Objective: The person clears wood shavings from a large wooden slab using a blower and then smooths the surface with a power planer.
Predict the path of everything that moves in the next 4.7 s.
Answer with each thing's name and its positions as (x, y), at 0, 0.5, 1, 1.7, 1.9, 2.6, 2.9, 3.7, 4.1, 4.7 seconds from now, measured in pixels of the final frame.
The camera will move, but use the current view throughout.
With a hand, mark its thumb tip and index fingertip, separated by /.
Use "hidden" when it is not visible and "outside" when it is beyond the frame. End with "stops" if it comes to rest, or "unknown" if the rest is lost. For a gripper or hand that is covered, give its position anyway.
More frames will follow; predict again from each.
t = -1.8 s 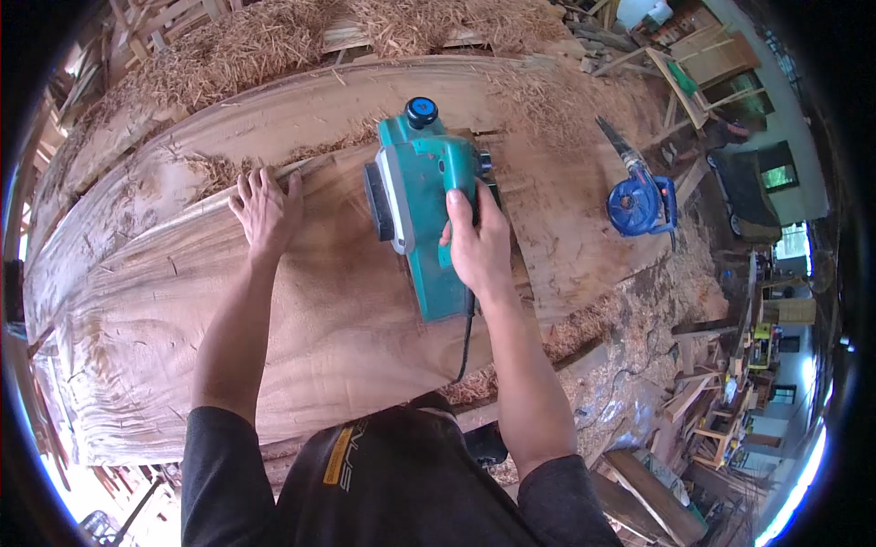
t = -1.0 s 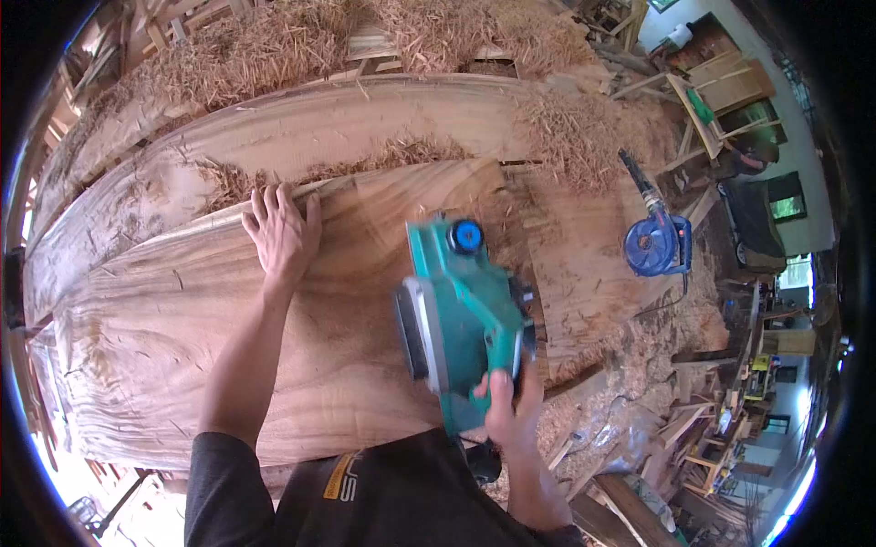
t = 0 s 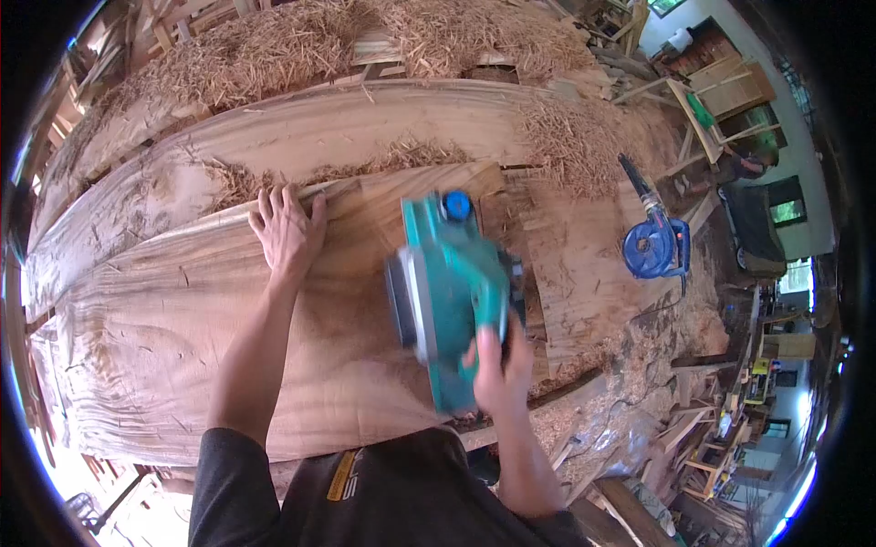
teal electric planer: (454, 295) (459, 376) (449, 307) (460, 411) (460, 354) (456, 378) (449, 288) (456, 388) (441, 245) (455, 410)
right hand: (482, 328)/(484, 308) (478, 426)/(490, 395) (471, 337)/(474, 316) (474, 470)/(484, 440) (473, 409)/(482, 379) (469, 426)/(476, 396) (469, 313)/(472, 294) (472, 446)/(478, 416) (461, 248)/(465, 233) (483, 474)/(481, 450)

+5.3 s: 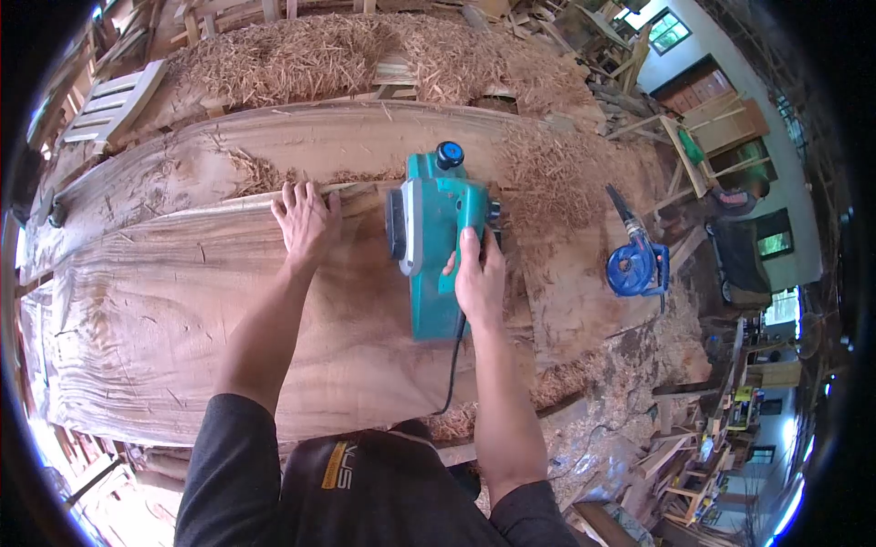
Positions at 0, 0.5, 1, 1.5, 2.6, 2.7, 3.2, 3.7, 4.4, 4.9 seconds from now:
teal electric planer: (439, 235) (452, 387) (439, 228) (444, 314) (436, 306) (433, 257) (439, 369) (439, 304) (440, 327) (436, 297)
right hand: (467, 234)/(460, 234) (480, 446)/(475, 430) (467, 226)/(458, 234) (471, 333)/(465, 325) (463, 331)/(475, 306) (456, 266)/(468, 249) (468, 414)/(482, 385) (470, 320)/(472, 299) (468, 347)/(469, 324) (469, 317)/(470, 298)

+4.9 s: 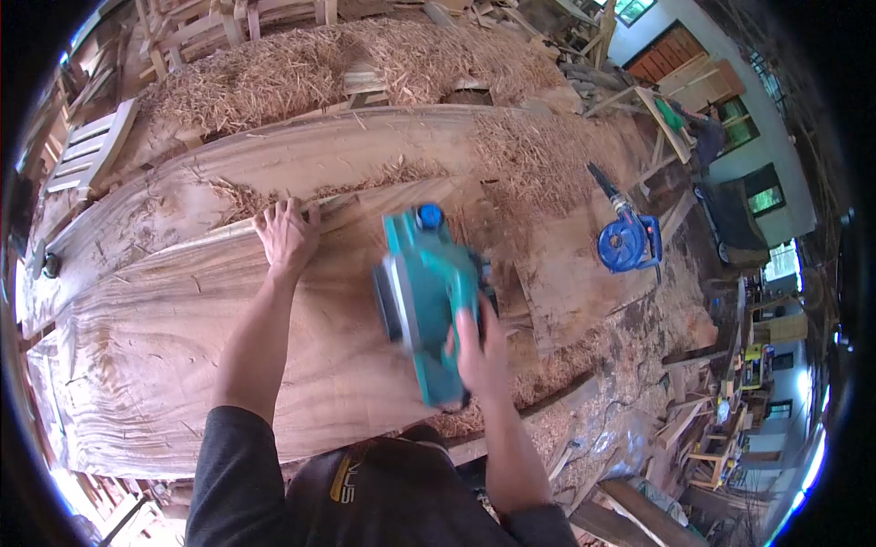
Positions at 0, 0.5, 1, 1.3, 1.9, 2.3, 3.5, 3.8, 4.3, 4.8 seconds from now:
teal electric planer: (430, 298) (448, 374) (418, 209) (434, 359) (387, 277) (412, 345) (440, 282) stops
left hand: (313, 207)/(295, 206) (312, 206)/(293, 204) (311, 204)/(293, 202) (365, 259)/(368, 244) (346, 218)/(327, 205) (269, 228)/(243, 211) (273, 245)/(241, 224) (302, 321)/(265, 293) (366, 381)/(324, 372) (366, 382)/(326, 372)
right hand: (461, 315)/(461, 296) (477, 423)/(481, 397) (437, 196)/(437, 188) (463, 409)/(473, 377) (407, 296)/(417, 272) (430, 386)/(441, 350) (533, 293)/(536, 272) (539, 315)/(548, 299) (536, 340)/(547, 319) (658, 240)/(669, 240)

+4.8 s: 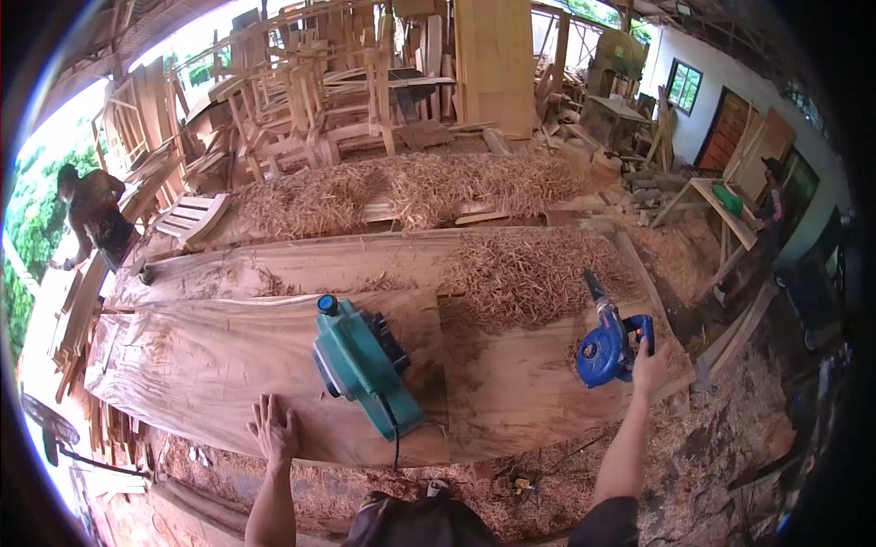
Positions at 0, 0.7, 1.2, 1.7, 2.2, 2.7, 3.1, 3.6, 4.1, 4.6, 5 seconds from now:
blue electric blower: (609, 349) (599, 464) (528, 546) (539, 506) (568, 504) (602, 511) (559, 511) (547, 456) (567, 398) (556, 359) (546, 361)
right hand: (644, 341)/(664, 339) (608, 487)/(625, 470) outside/(567, 525) (554, 521)/(582, 490) (581, 515)/(611, 494) (615, 517)/(642, 507) (585, 516)/(609, 488) (563, 451)/(585, 416) (592, 381)/(603, 364) (586, 341)/(592, 332) (572, 337)/(575, 327)

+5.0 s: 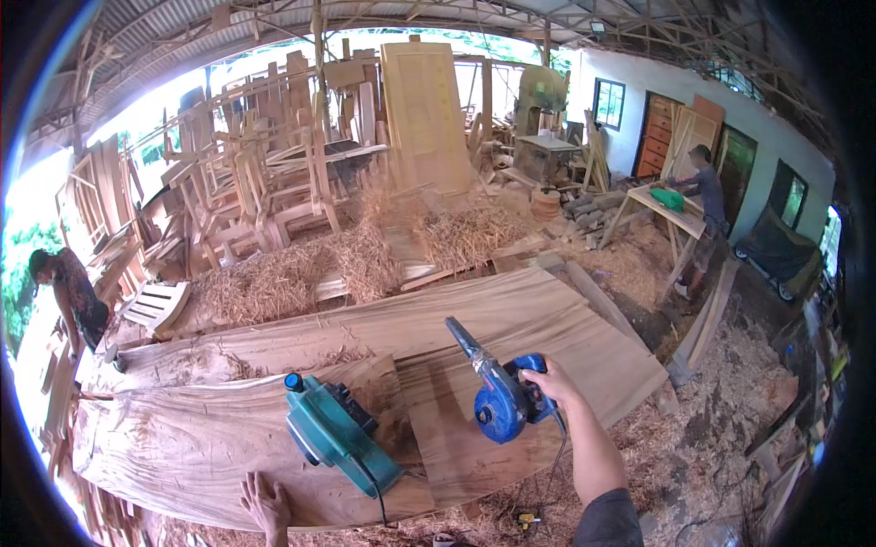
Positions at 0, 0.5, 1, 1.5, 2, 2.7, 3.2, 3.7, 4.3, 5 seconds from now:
blue electric blower: (508, 399) (504, 390) (506, 378) (515, 373) (517, 385) (517, 378) (511, 401) (529, 398) (564, 376) (569, 377)
right hand: (524, 372)/(526, 362) (525, 367)/(530, 360) (530, 357)/(537, 354) (539, 350)/(546, 348) (536, 358)/(540, 352) (540, 358)/(549, 355) (529, 375)/(533, 369) (547, 372)/(554, 363) (588, 365)/(594, 355) unknown

